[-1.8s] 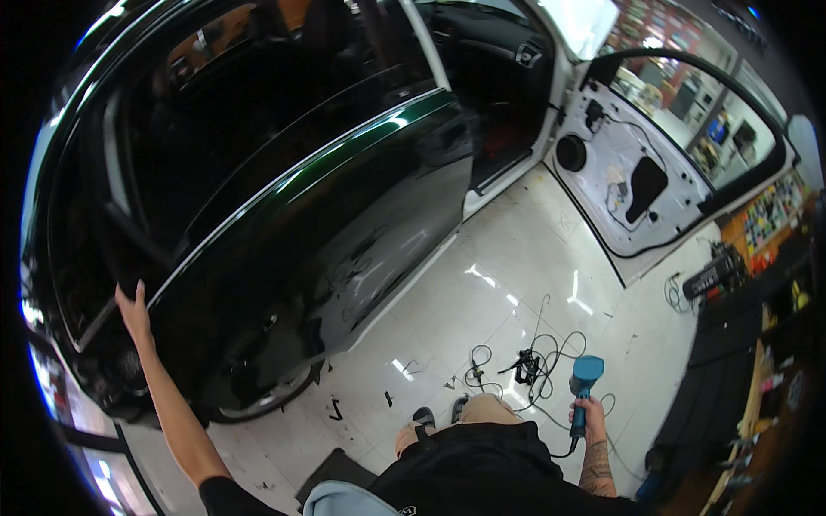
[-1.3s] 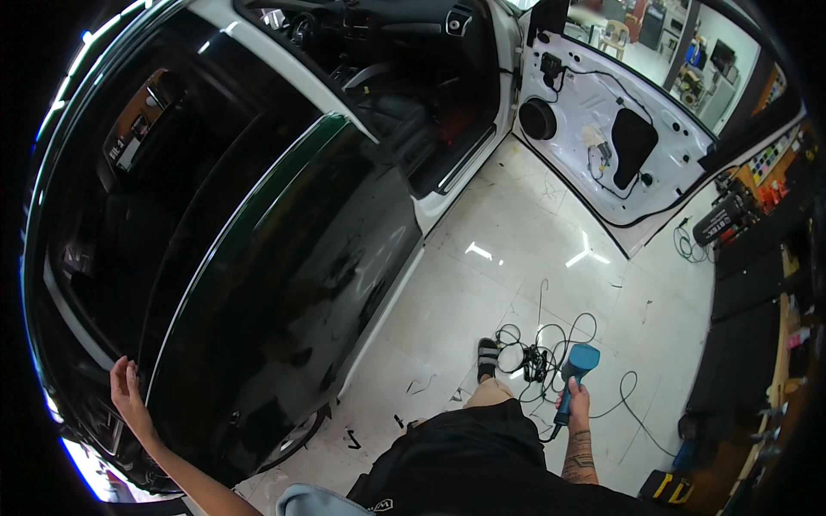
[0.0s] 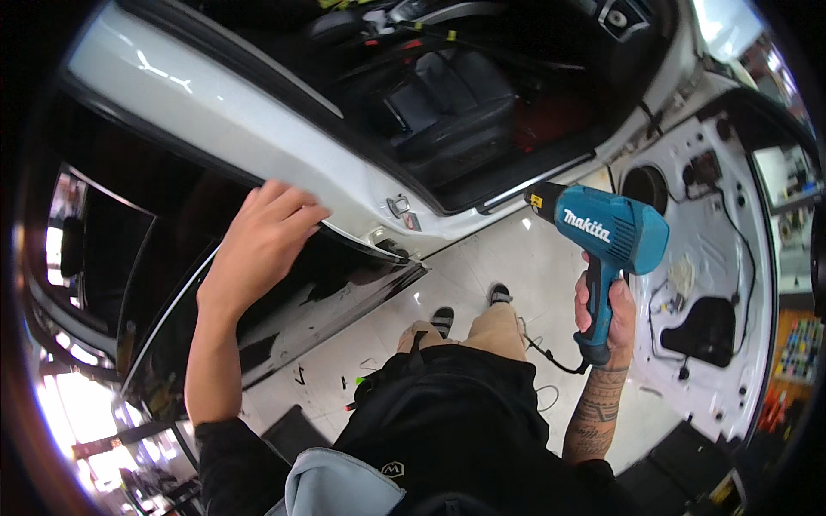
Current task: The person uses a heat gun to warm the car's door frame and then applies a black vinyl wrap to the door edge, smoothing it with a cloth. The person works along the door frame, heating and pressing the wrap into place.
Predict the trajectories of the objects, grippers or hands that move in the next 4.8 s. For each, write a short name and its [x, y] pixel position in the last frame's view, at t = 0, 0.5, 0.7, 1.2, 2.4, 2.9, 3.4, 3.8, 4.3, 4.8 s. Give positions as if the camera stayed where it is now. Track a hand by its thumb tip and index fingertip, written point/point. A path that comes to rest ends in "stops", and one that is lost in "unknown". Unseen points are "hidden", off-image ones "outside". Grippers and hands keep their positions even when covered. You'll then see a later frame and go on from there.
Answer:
teal Makita heat gun: [604, 240] [587, 238] [589, 236] [575, 204] [476, 117] [473, 125] [476, 169] [467, 200] [466, 206] [415, 124]
grey-blue microfiber cloth: [338, 486] [338, 486] [338, 486] [338, 486] [246, 413] [319, 458] [369, 470] [487, 493] [482, 474] [351, 416]
left hand: [304, 231]/[315, 218] [304, 237]/[302, 236] [306, 235]/[305, 233] [526, 346]/[542, 310] [209, 471]/[199, 462] [254, 462]/[255, 459] [346, 495]/[353, 494] outside [469, 505]/[465, 509] [291, 461]/[289, 448]
right hand: [620, 280]/[586, 260] [591, 247]/[587, 259] [594, 245]/[591, 257] [592, 211]/[573, 221] [546, 128]/[469, 150] [538, 124]/[466, 161] [524, 158]/[483, 196] [498, 189]/[473, 218] [497, 192]/[473, 223] [476, 115]/[424, 156]

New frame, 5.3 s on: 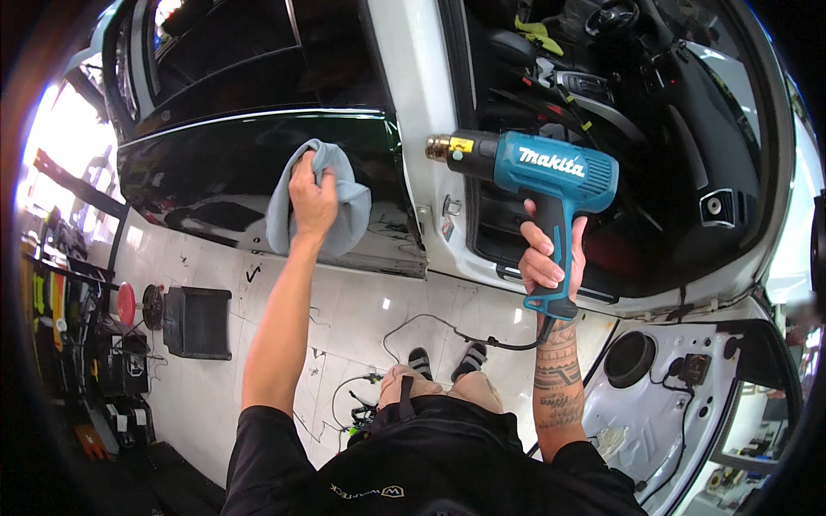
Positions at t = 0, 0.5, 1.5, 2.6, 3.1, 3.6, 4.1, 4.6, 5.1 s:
teal Makita heat gun: [545, 178] [559, 181] [581, 276] [530, 296] [475, 309] [473, 306] stops
grey-blue microfiber cloth: [323, 203] [329, 191] [355, 179] [362, 177] [338, 198] [361, 227] [375, 237] [391, 252] [404, 268]
left hand: [328, 169]/[320, 154] [326, 147]/[306, 129] [375, 124]/[286, 118] [378, 148]/[299, 114] [364, 145]/[294, 110] [391, 190]/[306, 156] [398, 214]/[323, 193] [402, 233]/[343, 222] [414, 254]/[361, 242]
right hand: [585, 216]/[526, 199] [596, 232]/[539, 205] [602, 307]/[572, 293] [548, 323]/[527, 315] [489, 329]/[479, 324] [483, 323]/[475, 316] stops

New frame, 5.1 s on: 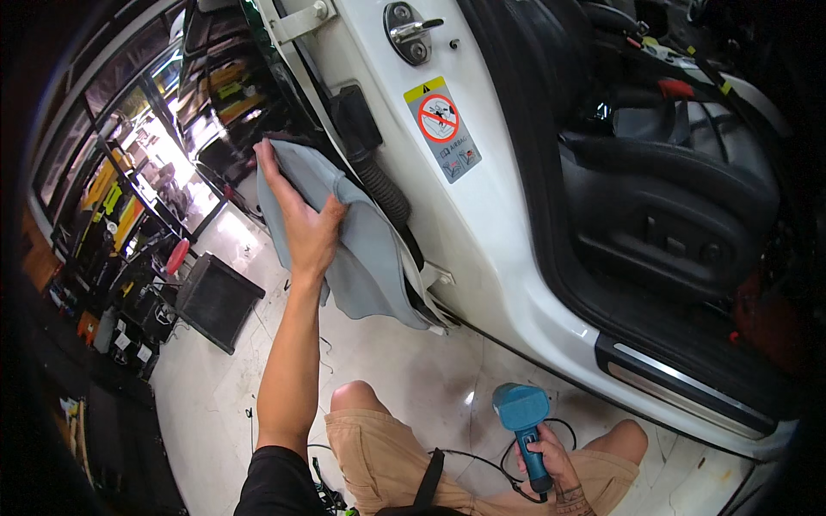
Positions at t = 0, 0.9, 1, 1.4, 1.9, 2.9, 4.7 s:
teal Makita heat gun: [521, 413] [518, 416] [513, 418] [485, 422] [524, 401] [489, 397] [384, 432]
grey-blue microfiber cloth: [342, 236] [377, 281] [372, 284] [358, 289] [361, 295] [359, 284] [357, 291]
left hand: [353, 192]/[264, 141] [405, 265]/[326, 215] [396, 267]/[329, 222] [375, 282]/[348, 244] [384, 288]/[356, 256] [378, 288]/[361, 255] [372, 276]/[340, 240]
right hand: [530, 447]/[521, 426] [526, 454]/[520, 433] [526, 454]/[520, 434] [513, 448]/[513, 440] [582, 455]/[548, 446] [568, 451]/[517, 417] [424, 487]/[429, 443]

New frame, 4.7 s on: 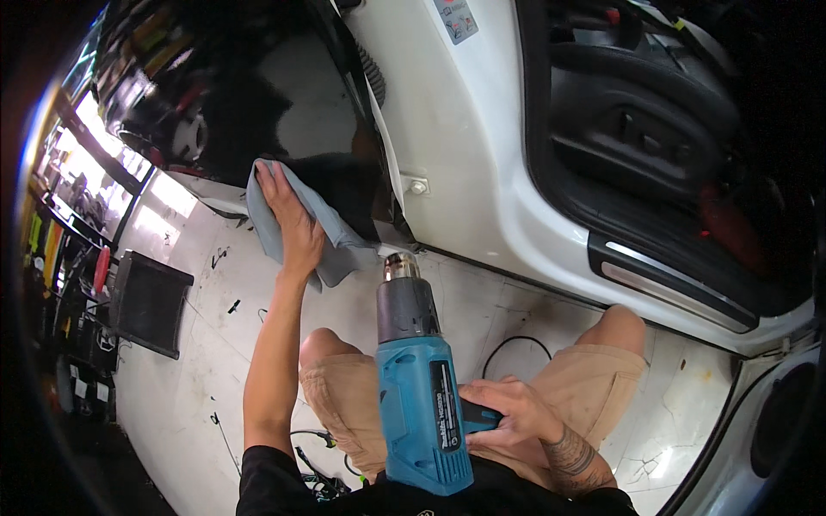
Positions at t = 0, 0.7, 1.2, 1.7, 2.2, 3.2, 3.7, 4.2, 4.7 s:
teal Makita heat gun: [421, 393] [394, 386] [439, 374] [439, 352] stops
grey-blue microfiber cloth: [303, 224] [262, 143] [263, 100] [296, 196] [316, 212] [305, 206] [304, 208] [308, 209] [287, 179]
left hand: [318, 203]/[275, 163] [270, 85]/[199, 37] [282, 43]/outside [282, 175]/[281, 157] [318, 210]/[297, 187] [313, 179]/[271, 143] [312, 180]/[272, 142] [313, 178]/[272, 143] [284, 129]/[224, 101]
right hand: [461, 445]/[449, 389] [451, 441]/[438, 375] [472, 423]/[466, 377] [450, 379]/[461, 361] [416, 304]/[419, 303] [373, 64]/[388, 71] [378, 59]/[388, 55] [379, 64]/[385, 61] [380, 108]/[385, 101]

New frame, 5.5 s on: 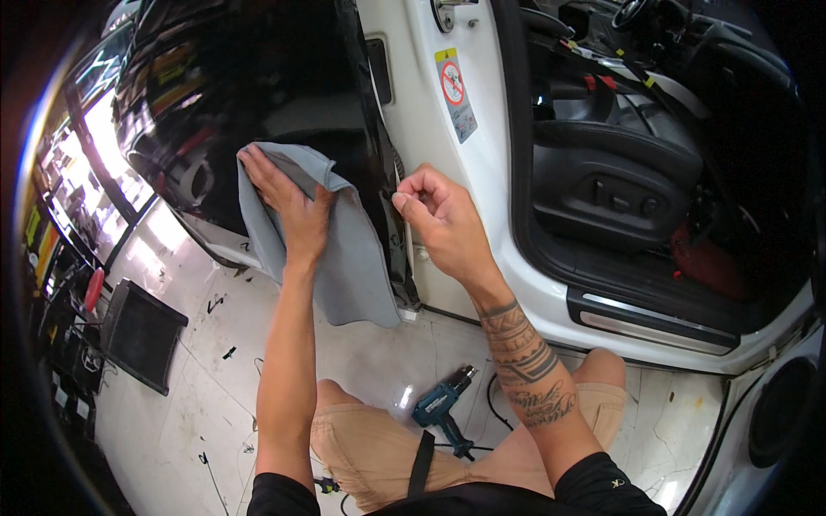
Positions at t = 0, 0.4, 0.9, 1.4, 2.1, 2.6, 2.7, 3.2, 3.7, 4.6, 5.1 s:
grey-blue microfiber cloth: [316, 230] [324, 219] [335, 221] [344, 246] [360, 281] [361, 317] [360, 321] [363, 323] [374, 345] [471, 401] [468, 408]
left hand: [342, 180]/[250, 146] [374, 178]/[261, 132] [384, 202]/[275, 136] [390, 245]/[295, 174] [382, 276]/[311, 223] [383, 314]/[335, 288] [384, 318]/[342, 292] [382, 322]/[333, 297] [396, 350]/[374, 336] outside outside
right hand: [394, 197]/[398, 201] [395, 197]/[397, 201] [407, 199]/[414, 187] [485, 249]/[497, 219] [536, 328]/[542, 310] [533, 341]/[540, 322] [533, 341]/[540, 323] [534, 344]/[542, 328] [459, 367]/[464, 336] [470, 404]/[472, 393] [460, 419]/[478, 411]

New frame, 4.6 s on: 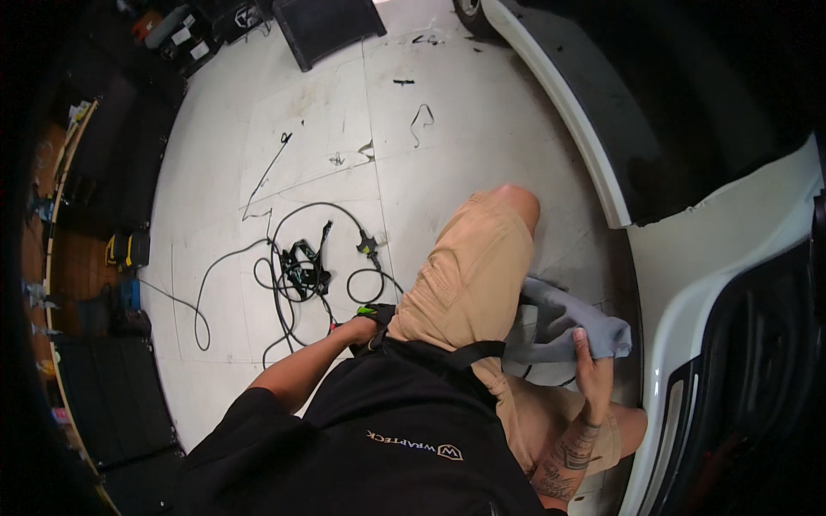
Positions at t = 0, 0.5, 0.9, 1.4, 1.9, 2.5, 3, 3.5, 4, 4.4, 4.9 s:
grey-blue microfiber cloth: [574, 329] [568, 331] [612, 374] [669, 346] [556, 286] [577, 217] [554, 184] [591, 296] [585, 235] [590, 244] [595, 243]
left hand: [374, 340]/[370, 336] [365, 326]/[364, 325] [351, 322]/[349, 318] [538, 270]/[546, 233] [549, 250]/[573, 245] [551, 191]/[561, 187] [553, 169]/[560, 157] [666, 287]/[673, 281] [636, 226]/[651, 226] [640, 220]/[648, 223] [641, 223]/[646, 220]
right hand: [577, 331]/[578, 324] [558, 332]/[566, 341] [623, 385]/[610, 387] [693, 341]/[681, 308] [668, 289]/[677, 266] [571, 215]/[578, 206] [555, 228]/[602, 224] [613, 300]/[621, 305] [580, 205]/[611, 217] [583, 208]/[615, 217] [587, 211]/[621, 217]

